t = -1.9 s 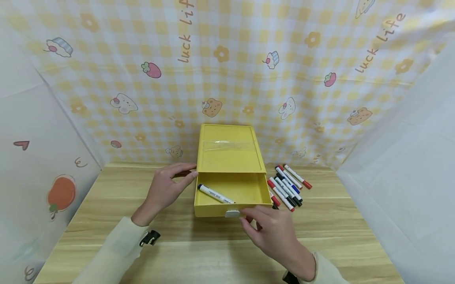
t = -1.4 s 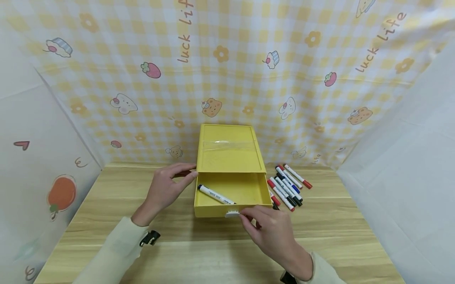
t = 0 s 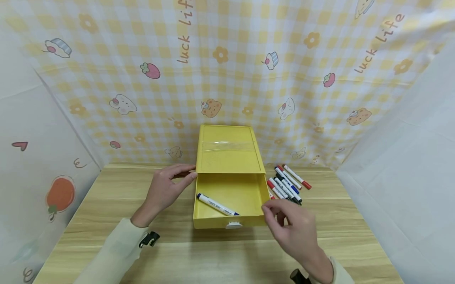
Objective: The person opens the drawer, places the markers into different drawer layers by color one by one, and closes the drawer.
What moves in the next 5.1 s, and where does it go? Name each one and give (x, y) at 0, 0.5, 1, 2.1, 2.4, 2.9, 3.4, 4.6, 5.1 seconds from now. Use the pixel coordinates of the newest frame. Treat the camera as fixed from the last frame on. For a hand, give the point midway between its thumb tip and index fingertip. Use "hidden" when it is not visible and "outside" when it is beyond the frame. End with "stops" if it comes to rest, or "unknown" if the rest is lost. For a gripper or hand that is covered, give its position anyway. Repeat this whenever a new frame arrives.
white marker with blue cap: (289, 184) (289, 184) (289, 184) (288, 182) (287, 181) (289, 177) (285, 167) (285, 149) (281, 147)
right hand: (261, 209) (282, 183) (288, 182) (293, 191) (293, 191) (295, 185) (293, 175) (295, 155) (291, 153)

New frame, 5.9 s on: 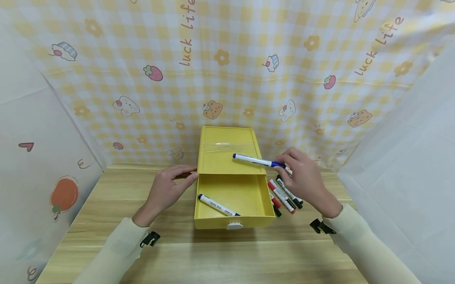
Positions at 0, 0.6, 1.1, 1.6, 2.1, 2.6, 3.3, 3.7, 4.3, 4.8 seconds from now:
white marker with blue cap: (259, 162) (248, 173) (241, 183) (235, 188) (231, 191) (224, 194) (223, 197) (223, 196) (222, 200) (222, 200)
right hand: (273, 167) (263, 177) (255, 186) (247, 193) (242, 199) (242, 200) (238, 208) (238, 209) (239, 205) (249, 196)

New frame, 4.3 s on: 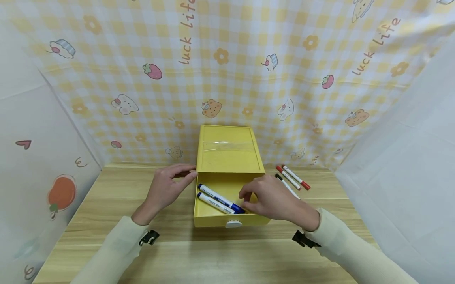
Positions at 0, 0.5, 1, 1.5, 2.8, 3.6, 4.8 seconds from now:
yellow drawer with white handle: (233, 201) (233, 201) (233, 201) (233, 201) (233, 201) (232, 198) (231, 186)
white marker with blue cap: (221, 199) (221, 199) (221, 199) (221, 199) (221, 199) (221, 194) (223, 178)
right hand: (238, 204) (248, 194) (254, 209) (242, 231) (238, 227) (238, 221) (235, 197)

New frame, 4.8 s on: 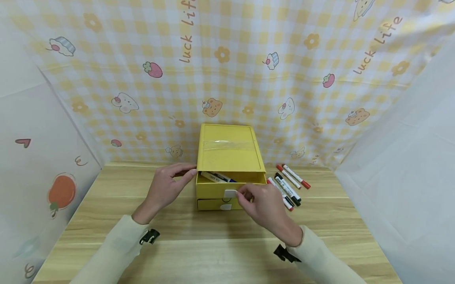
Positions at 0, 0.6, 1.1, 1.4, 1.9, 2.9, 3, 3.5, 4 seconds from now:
yellow drawer with black pull loop: (227, 204) (227, 204) (227, 204) (227, 204) (227, 204) (228, 193) (228, 193) (229, 199) (229, 206)
left hand: (193, 170) (193, 170) (193, 171) (193, 171) (194, 175) (195, 182) stops
right hand: (235, 196) (234, 187) (234, 184) (234, 183) (236, 193) (228, 203) (228, 204) (228, 215) (229, 228)

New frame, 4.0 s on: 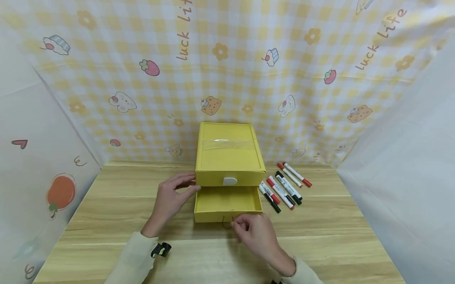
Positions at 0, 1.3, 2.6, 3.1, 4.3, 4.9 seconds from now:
yellow drawer with black pull loop: (228, 206) (229, 217) stops
right hand: (229, 228) (230, 256) (267, 193) (268, 186) (270, 196) (271, 201)

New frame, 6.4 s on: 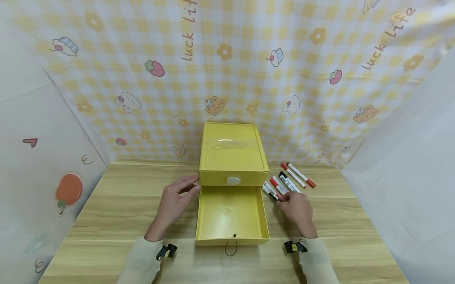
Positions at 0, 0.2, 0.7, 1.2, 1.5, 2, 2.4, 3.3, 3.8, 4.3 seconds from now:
white marker with black cap: (274, 196) (275, 194) (280, 191) (283, 188) (288, 187) (296, 188) (301, 192) (272, 202) (257, 205) (247, 207)
right hand: (277, 205) (280, 203) (286, 200) (292, 197) (297, 196) (307, 197) (311, 201) (283, 210) (268, 213) (256, 214)

